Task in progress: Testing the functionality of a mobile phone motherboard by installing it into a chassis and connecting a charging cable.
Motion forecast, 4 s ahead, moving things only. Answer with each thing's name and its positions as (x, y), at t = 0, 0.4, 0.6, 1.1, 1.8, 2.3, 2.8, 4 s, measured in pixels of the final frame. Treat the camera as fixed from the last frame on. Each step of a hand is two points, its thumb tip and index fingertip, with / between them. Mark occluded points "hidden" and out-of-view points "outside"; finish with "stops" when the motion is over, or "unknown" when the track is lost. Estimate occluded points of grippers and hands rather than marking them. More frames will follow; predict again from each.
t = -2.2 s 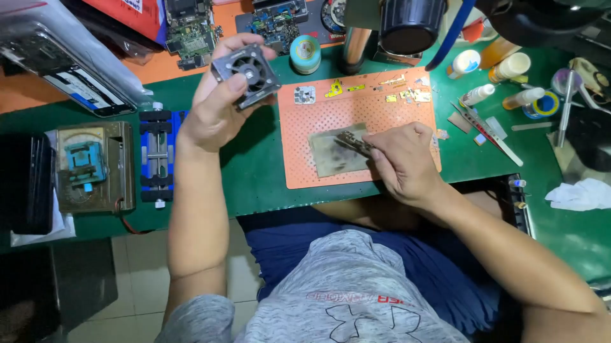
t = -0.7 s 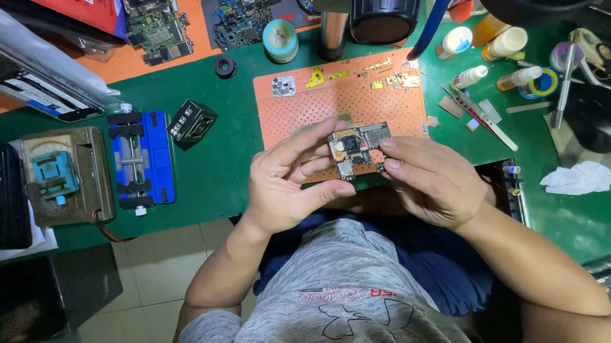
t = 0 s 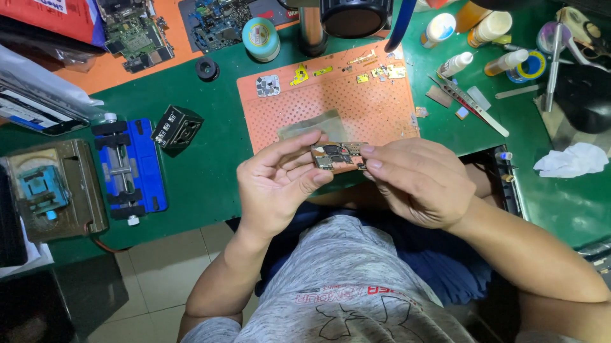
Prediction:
phone motherboard: (340, 156) (341, 159) (341, 159) (339, 158) (554, 215) outside outside (597, 161)
black phone chassis with screen: hidden hidden hidden hidden outside outside outside (477, 195)
left hand: (329, 178)/(314, 136) (326, 181)/(316, 142) (327, 182)/(316, 141) (322, 193)/(306, 137) (482, 206)/(471, 166) (580, 302)/outside (578, 293)/outside (426, 165)/(450, 128)
right hand: (371, 175)/(370, 165) (370, 180)/(372, 169) (370, 182)/(369, 172) (364, 187)/(363, 178) outside outside outside (575, 171)/outside

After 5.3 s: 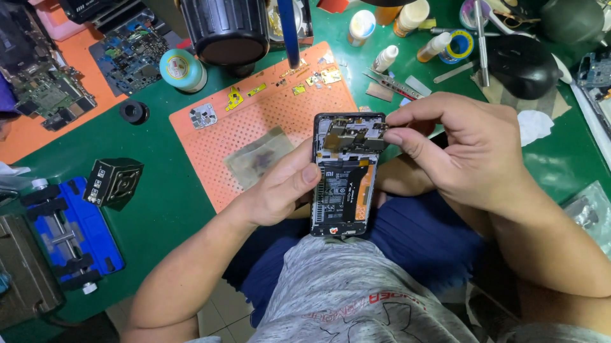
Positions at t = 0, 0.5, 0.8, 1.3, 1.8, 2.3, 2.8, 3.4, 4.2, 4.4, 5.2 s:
phone motherboard: (353, 138) (349, 136) (348, 136) (346, 139) (344, 135) (341, 138) (341, 151) (286, 130) (293, 133) (289, 131) (295, 134)
black phone chassis with screen: (345, 174) (345, 172) (345, 171) (344, 172) (341, 170) (337, 177) (337, 200) (285, 164) (292, 162) (284, 161) (289, 164)
left hand: (316, 171)/(347, 142) (315, 164)/(345, 146) (316, 164)/(348, 138) (318, 154)/(350, 142) (319, 150)/(346, 149) (321, 149)/(341, 168) (331, 166)/(349, 130) (290, 153)/(309, 109) (291, 160)/(288, 89) (286, 159)/(283, 87) (293, 166)/(292, 92)
right hand: (390, 131)/(395, 121) (384, 130)/(385, 121) (383, 131)/(384, 123) (379, 134)/(379, 126) (375, 133)/(373, 95) (367, 143)/(362, 115) (366, 146)/(355, 104) (328, 207)/(317, 150) (331, 194)/(318, 148) (329, 196)/(324, 144) (332, 199)/(326, 139)

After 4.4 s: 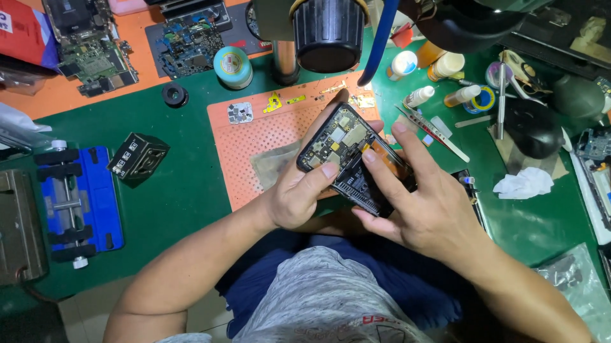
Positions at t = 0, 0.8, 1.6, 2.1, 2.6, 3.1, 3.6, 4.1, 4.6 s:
black phone chassis with screen: (355, 161) (359, 164) (355, 162) (370, 164) (356, 183) (355, 179) (358, 184) stops
left hand: (335, 164)/(340, 99) (340, 171)/(349, 105) (335, 163)/(340, 101) (351, 191)/(346, 91) (352, 194)/(350, 176) (357, 184)/(354, 168) (357, 181)/(347, 170) stops
right hand: (353, 209)/(369, 157) (355, 212)/(369, 154) (352, 205)/(348, 170) (376, 215)/(368, 162) (386, 220)/(351, 165) (374, 188)/(345, 191) (367, 186)/(346, 199) stops

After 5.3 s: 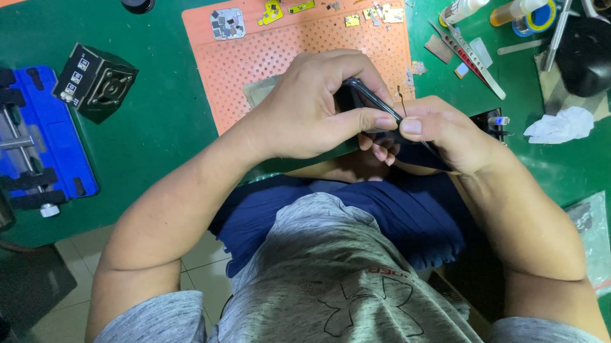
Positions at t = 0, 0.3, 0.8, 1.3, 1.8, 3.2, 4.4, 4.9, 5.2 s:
black phone chassis with screen: (391, 123) (391, 122) (391, 123) (390, 124) (417, 135) (407, 105) (395, 106) (404, 109) (411, 108)
black charging cable: hidden hidden hidden hidden hidden (463, 157) (488, 147) (477, 142) (469, 140)
left hand: (395, 119)/(381, 105) (395, 119)/(382, 104) (394, 120)/(381, 106) (394, 119)/(380, 105) (394, 84)/(402, 51) (384, 70)/(381, 20) (373, 69)/(374, 21) (379, 76)/(385, 28) (386, 82)/(378, 23)
right hand: (401, 130)/(367, 144) (403, 130)/(368, 143) (401, 133)/(365, 140) (401, 132)/(368, 143) (509, 66)/(380, 152) (457, 157)/(470, 150) (488, 149)/(478, 142) (463, 146)/(497, 99) (414, 172)/(489, 95)

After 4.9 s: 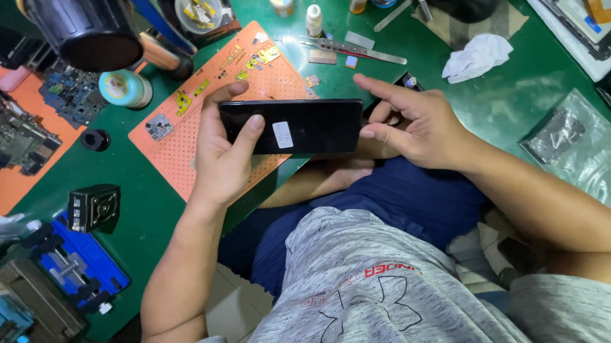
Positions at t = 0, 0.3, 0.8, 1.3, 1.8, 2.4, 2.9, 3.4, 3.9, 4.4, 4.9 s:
black phone chassis with screen: (291, 127) (291, 125) (300, 123) (300, 126) (317, 133) (306, 155) stops
left hand: (253, 116)/(236, 83) (258, 118)/(230, 82) (181, 110)/(222, 68) (174, 111)/(225, 69) (279, 157)/(237, 78) (271, 162)/(248, 97) (278, 168)/(232, 83) stops
right hand: (361, 130)/(358, 82) (348, 165)/(355, 80) (348, 151)/(362, 93) (342, 150)/(362, 95) (356, 147)/(385, 95) (370, 151)/(364, 143) stops

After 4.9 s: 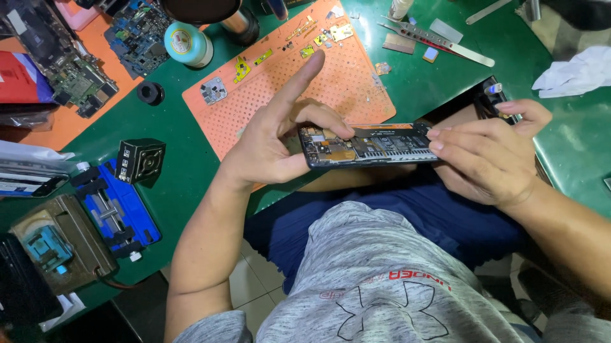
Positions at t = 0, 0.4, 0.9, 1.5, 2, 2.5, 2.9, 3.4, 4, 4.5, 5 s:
phone motherboard: (326, 147) (343, 150) (366, 154) (393, 159) (391, 162) (394, 161) hidden hidden hidden hidden (323, 130)
black phone chassis with screen: (369, 146) (380, 126) (359, 136) (411, 167) (406, 171) (404, 170) (344, 83) (341, 98) (346, 97) (375, 130) (377, 130)
black charging cable: hidden (471, 125) (486, 103) hidden hidden hidden (440, 98) (447, 109) (441, 112) (456, 130) hidden
left hand: (337, 151)/(316, 58) (327, 126)/(341, 118) (294, 157)/(319, 149) (393, 189)/(405, 188) (394, 194)/(404, 191) (390, 182)/(403, 189) (297, 89)/(286, 74) (298, 93)/(286, 79) (305, 96)/(295, 80) (333, 136)/(331, 132) (339, 138)/(319, 79)
right hand: (437, 154)/(434, 147) (427, 133)/(440, 100) (472, 109)/(475, 96) (412, 183)/(408, 176) (408, 185)/(403, 176) (414, 180)/(405, 166) (447, 106)/(447, 86) (450, 112)/(457, 107) (440, 112)/(446, 107) (431, 135)/(430, 116) (422, 142)/(440, 118)

